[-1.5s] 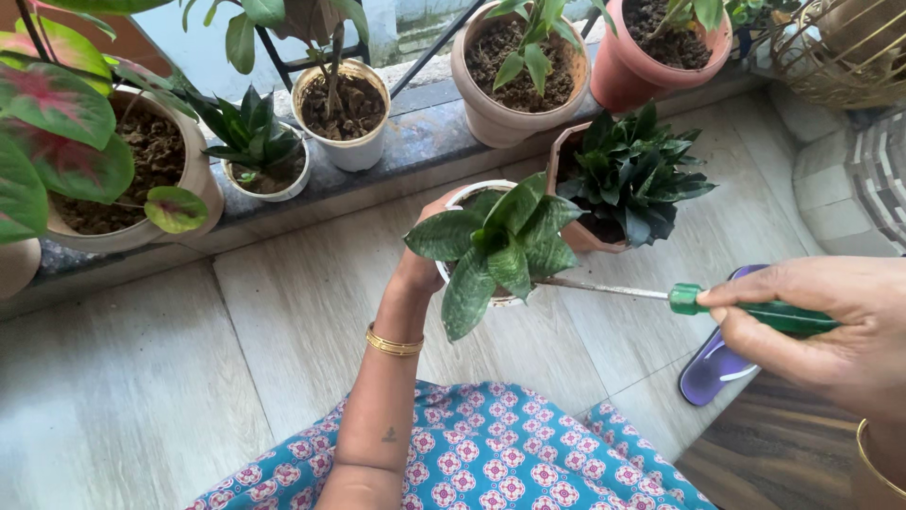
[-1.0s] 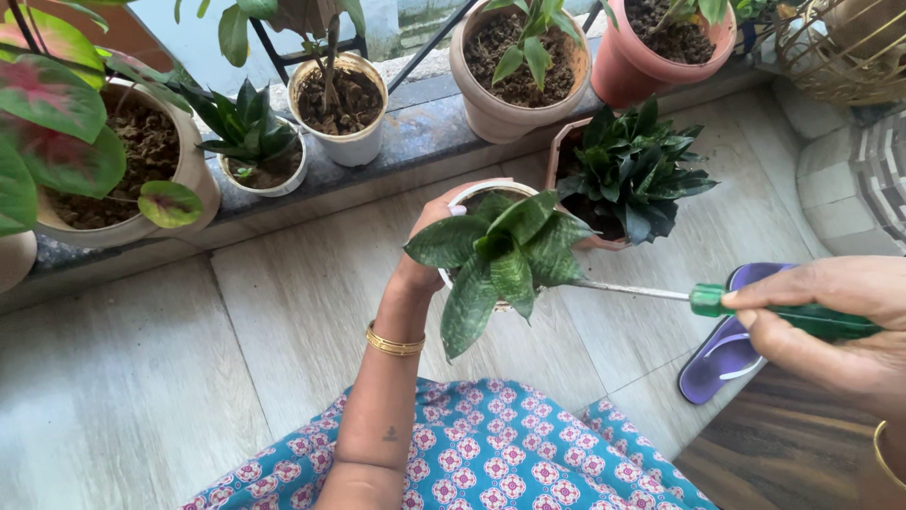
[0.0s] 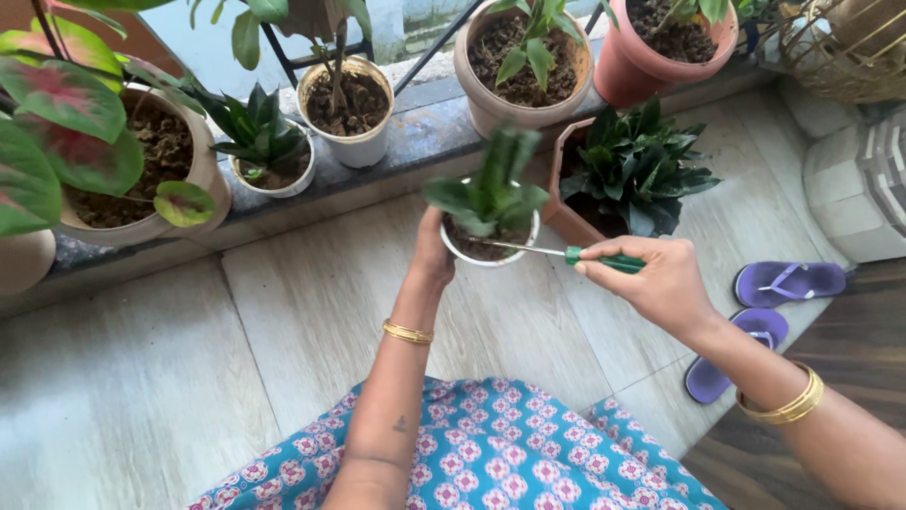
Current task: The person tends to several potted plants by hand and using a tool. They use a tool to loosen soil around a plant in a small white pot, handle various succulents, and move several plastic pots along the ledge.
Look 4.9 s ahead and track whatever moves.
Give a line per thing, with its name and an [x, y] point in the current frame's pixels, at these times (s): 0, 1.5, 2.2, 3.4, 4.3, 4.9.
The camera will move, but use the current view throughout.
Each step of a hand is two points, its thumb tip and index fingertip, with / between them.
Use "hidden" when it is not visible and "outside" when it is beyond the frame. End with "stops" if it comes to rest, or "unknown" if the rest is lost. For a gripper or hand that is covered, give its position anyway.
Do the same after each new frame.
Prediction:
snake plant in small white pot: [490, 221] [507, 228] [489, 208] [489, 206] [490, 210] [495, 217]
green-handled screwdriver: [572, 255] [611, 258] [601, 246] [559, 262] [532, 270] [529, 274]
left hand: [443, 195]/[472, 194] [471, 206]/[489, 191] [444, 191]/[466, 182] [446, 201]/[458, 179] [451, 213]/[451, 185] [467, 222]/[463, 188]
right hand: [586, 267]/[585, 253] [630, 270]/[629, 256] [616, 259]/[617, 244] [568, 284]/[575, 274] [538, 294]/[541, 288] [537, 303]/[538, 293]

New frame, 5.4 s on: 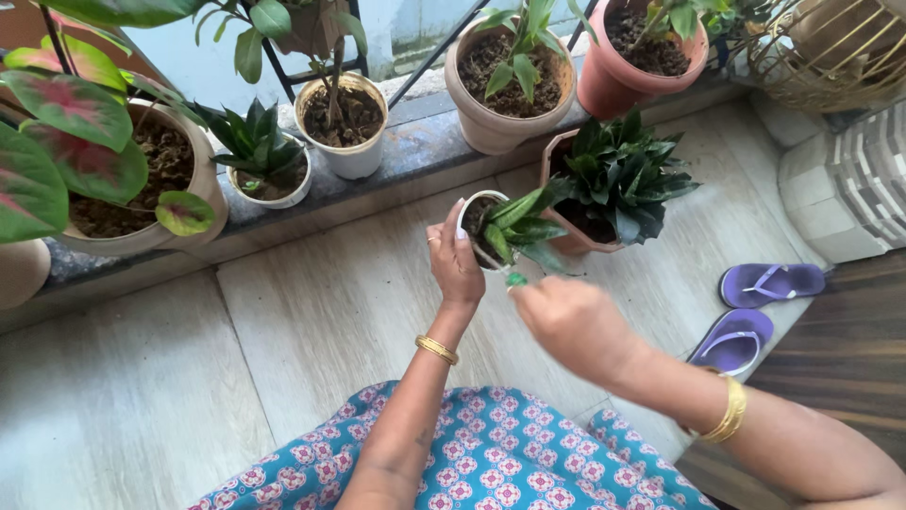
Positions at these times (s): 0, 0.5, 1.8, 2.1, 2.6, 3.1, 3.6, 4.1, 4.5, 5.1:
snake plant in small white pot: [491, 228] [488, 231] [478, 222] [475, 224] [468, 252] [468, 256] [474, 255] [492, 235] [483, 234] [482, 227]
green-handled screwdriver: [515, 279] [513, 282] [579, 250] [586, 253] [600, 242] [576, 263] [578, 252] [563, 246] [556, 264] [553, 257]
left hand: [463, 233]/[461, 202] [457, 232]/[458, 204] [435, 214]/[456, 205] [433, 213]/[455, 205] [445, 224]/[467, 213] [446, 224]/[472, 216] [447, 222]/[467, 220] [451, 217]/[472, 215] [442, 224]/[461, 220] [439, 224]/[454, 209]
right hand: [524, 303]/[521, 296] [520, 308]/[520, 300] [594, 264]/[593, 249] [600, 267]/[596, 253] [617, 257]/[614, 243] [589, 290]/[589, 283] [590, 268]/[590, 255] [571, 268]/[575, 264] [561, 279]/[564, 272] [563, 271]/[566, 262]

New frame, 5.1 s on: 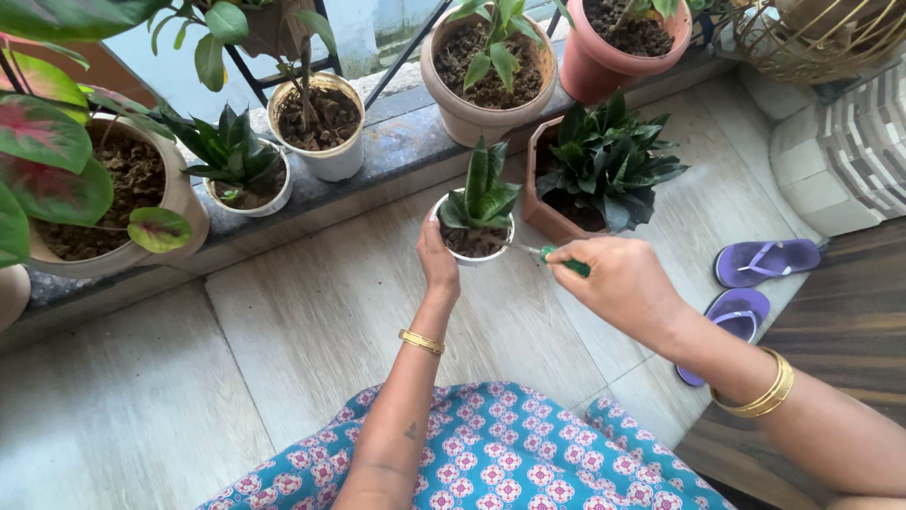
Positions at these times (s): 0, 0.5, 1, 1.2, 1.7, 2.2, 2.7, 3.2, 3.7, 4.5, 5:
snake plant in small white pot: [474, 221] [476, 223] [476, 223] [470, 219] [450, 211] [433, 182] [414, 144] [420, 156] [398, 119] [389, 127] [389, 127]
green-handled screwdriver: [545, 254] [541, 263] [534, 257] [545, 260] [558, 234] [566, 224] [567, 216] [563, 216] [562, 216] [549, 229] [546, 250]
pink-flowered plant in white pot: [319, 125] [319, 125] [319, 125] [319, 125] [319, 125] [319, 125] [319, 125] [319, 125] [319, 125] [332, 169] [410, 238]
left hand: [429, 220]/[445, 204] [430, 217]/[450, 204] [429, 216]/[450, 203] [423, 216]/[444, 203] [406, 209]/[425, 200] [399, 196]/[402, 174] [402, 164]/[371, 166] [419, 184]/[393, 174] [408, 150]/[386, 148] [339, 199]/[291, 172] [409, 266]/[373, 234]
right hand: [556, 268]/[558, 258] [552, 275]/[552, 264] [545, 271]/[544, 258] [560, 271]/[559, 259] [570, 248]/[570, 236] [576, 236]/[575, 223] [578, 226]/[577, 218] [572, 226]/[573, 217] [573, 226]/[572, 218] [560, 240]/[560, 229] [560, 261]/[560, 251]

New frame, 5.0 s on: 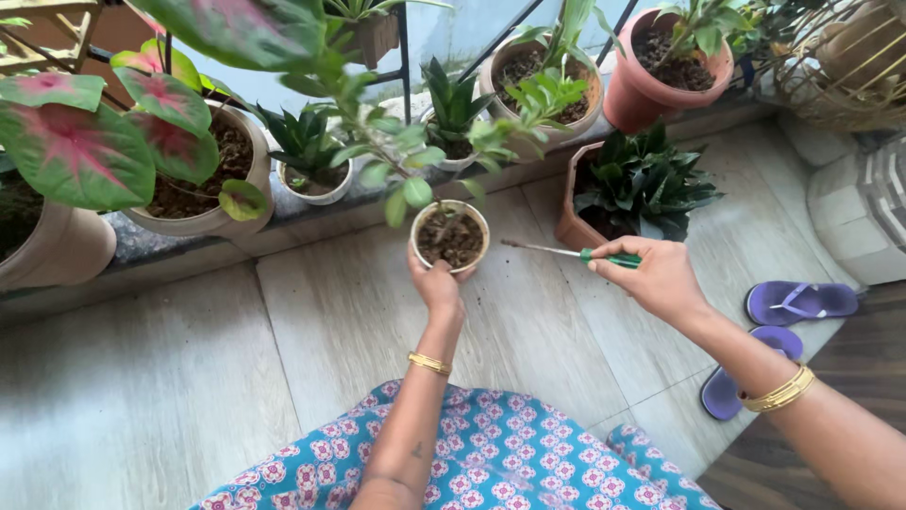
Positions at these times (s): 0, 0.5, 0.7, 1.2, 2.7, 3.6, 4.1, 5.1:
green-handled screwdriver: [583, 255] [597, 257] [576, 249] [557, 248] [570, 282] [552, 294] stops
pink-flowered plant in white pot: [450, 238] [478, 243] [478, 242] [480, 241] [483, 238] stops
left hand: [447, 264]/[417, 231] [467, 265]/[449, 231] [453, 253]/[446, 229] [456, 198]/[460, 190] [475, 214]/[480, 203] [482, 219]/[487, 216] [476, 215]/[477, 207] [492, 205]/[486, 198]
right hand: [597, 265]/[597, 257] [606, 269]/[608, 258] [585, 262]/[587, 252] [562, 261]/[563, 252] [569, 296]/[570, 284] [516, 232]/[507, 214] [517, 220]/[508, 206] [521, 195]/[515, 175]

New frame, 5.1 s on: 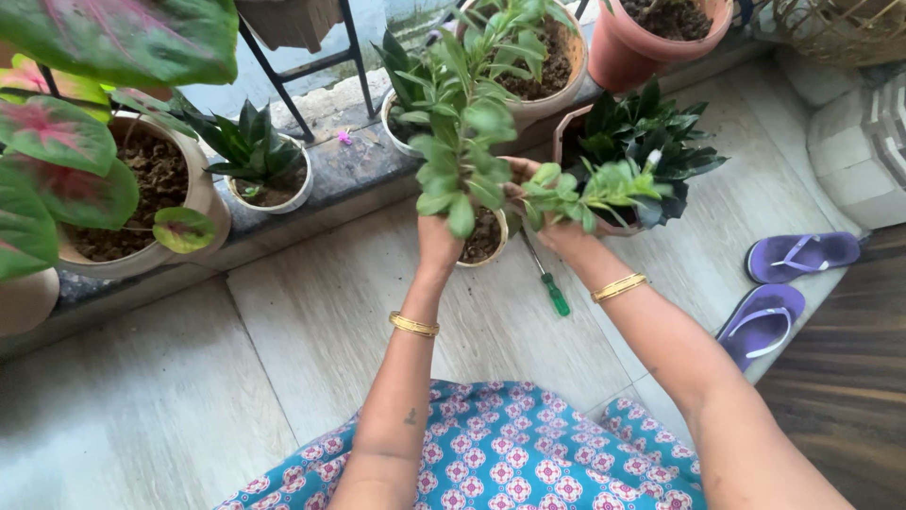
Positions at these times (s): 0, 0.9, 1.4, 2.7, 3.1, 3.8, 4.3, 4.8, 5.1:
narrow yellowed leaf: hidden [476, 257] hidden [308, 248] stops
oval yellowed leaf: hidden hidden [502, 248] [376, 236] stops
left hand: [472, 196]/[466, 189] [471, 255]/[479, 254] [347, 239]/[331, 220] [466, 221]/[478, 203] [468, 225]/[471, 216] [474, 226]/[468, 202] [470, 221]/[469, 204] [455, 221]/[461, 197] [462, 217]/[457, 198]
right hand: [503, 184]/[495, 161] [488, 257]/[482, 243] [503, 253]/[500, 240] [506, 197]/[501, 199] [490, 228]/[486, 220] [483, 215]/[473, 188] [492, 216]/[483, 190] [483, 220]/[477, 201] [486, 223]/[482, 204]

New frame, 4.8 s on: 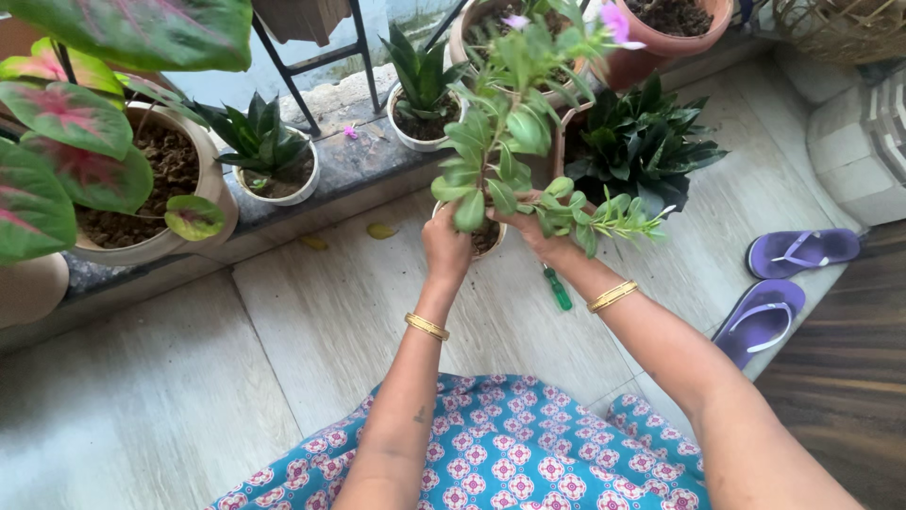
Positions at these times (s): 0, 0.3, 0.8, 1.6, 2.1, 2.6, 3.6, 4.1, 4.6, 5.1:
left hand: [460, 214]/[465, 191] [466, 210]/[462, 191] [461, 217]/[464, 201] [470, 211]/[466, 200] [475, 207]/[472, 199] [466, 212]/[464, 208] stops
right hand: [488, 213]/[482, 194] [491, 215]/[486, 197] [493, 222]/[477, 206] [494, 208]/[492, 182] [494, 235]/[484, 215] [488, 198]/[487, 188] [493, 203]/[487, 186] [491, 206]/[487, 182] [500, 207]/[500, 172] [491, 201]/[485, 183]

